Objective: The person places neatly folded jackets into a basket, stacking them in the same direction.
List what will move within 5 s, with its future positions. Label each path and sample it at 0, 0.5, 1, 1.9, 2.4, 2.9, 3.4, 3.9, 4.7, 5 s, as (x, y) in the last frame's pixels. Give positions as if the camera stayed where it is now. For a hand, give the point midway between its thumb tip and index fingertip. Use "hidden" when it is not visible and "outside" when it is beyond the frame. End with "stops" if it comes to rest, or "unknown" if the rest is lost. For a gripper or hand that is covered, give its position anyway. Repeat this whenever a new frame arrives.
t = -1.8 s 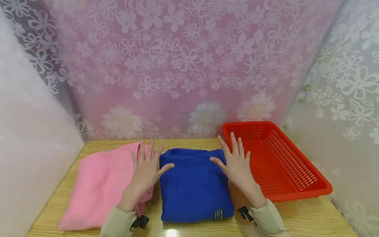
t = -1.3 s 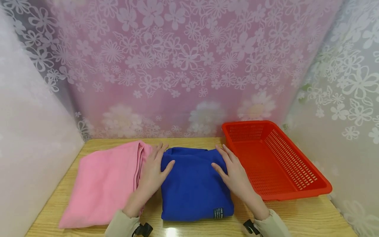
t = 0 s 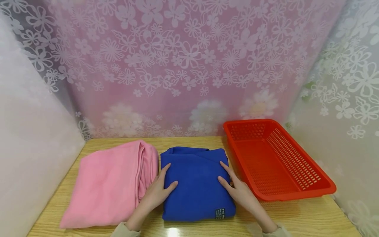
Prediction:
folded blue jacket: (197, 184) (196, 184) (196, 178) (226, 156) (271, 145) (284, 153) (280, 160) (276, 162) (271, 163) (268, 163)
left hand: (178, 172) (177, 170) (174, 161) (197, 138) (240, 132) (255, 142) (254, 147) (255, 151) (265, 162) (264, 174)
right hand: (223, 170) (222, 169) (223, 161) (257, 137) (303, 129) (312, 137) (301, 144) (294, 150) (289, 158) (282, 162)

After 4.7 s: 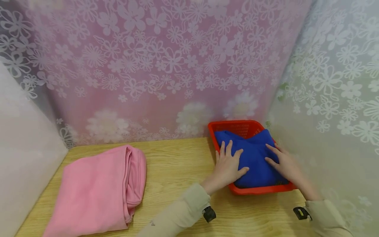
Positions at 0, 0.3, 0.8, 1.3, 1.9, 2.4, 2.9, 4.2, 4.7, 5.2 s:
folded pink jacket: (96, 192) (96, 192) (96, 192) (96, 192) (96, 192) (96, 192) (95, 191) (115, 188) (122, 188) (126, 186)
left hand: (247, 159) (247, 169) (242, 166) (211, 153) (166, 148) (115, 157) (74, 177) (92, 184) (100, 180) (109, 179)
right hand: (269, 153) (263, 158) (257, 152) (228, 149) (194, 155) (165, 163) (131, 179) (140, 188) (145, 183) (149, 183)

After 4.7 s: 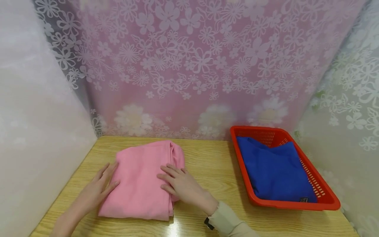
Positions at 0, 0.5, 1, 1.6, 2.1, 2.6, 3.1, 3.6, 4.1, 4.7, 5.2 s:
folded pink jacket: (143, 181) (147, 180) (161, 180) (175, 180) (184, 181) (189, 181) (189, 181) (188, 181) (188, 182) (189, 174) (204, 162)
left hand: (124, 171) (132, 170) (146, 171) (159, 170) (169, 171) (172, 170) (168, 168) (168, 168) (169, 169) (169, 160) (182, 147)
right hand: (164, 180) (169, 180) (183, 180) (195, 180) (206, 181) (211, 179) (221, 174) (217, 173) (216, 176) (217, 166) (236, 154)

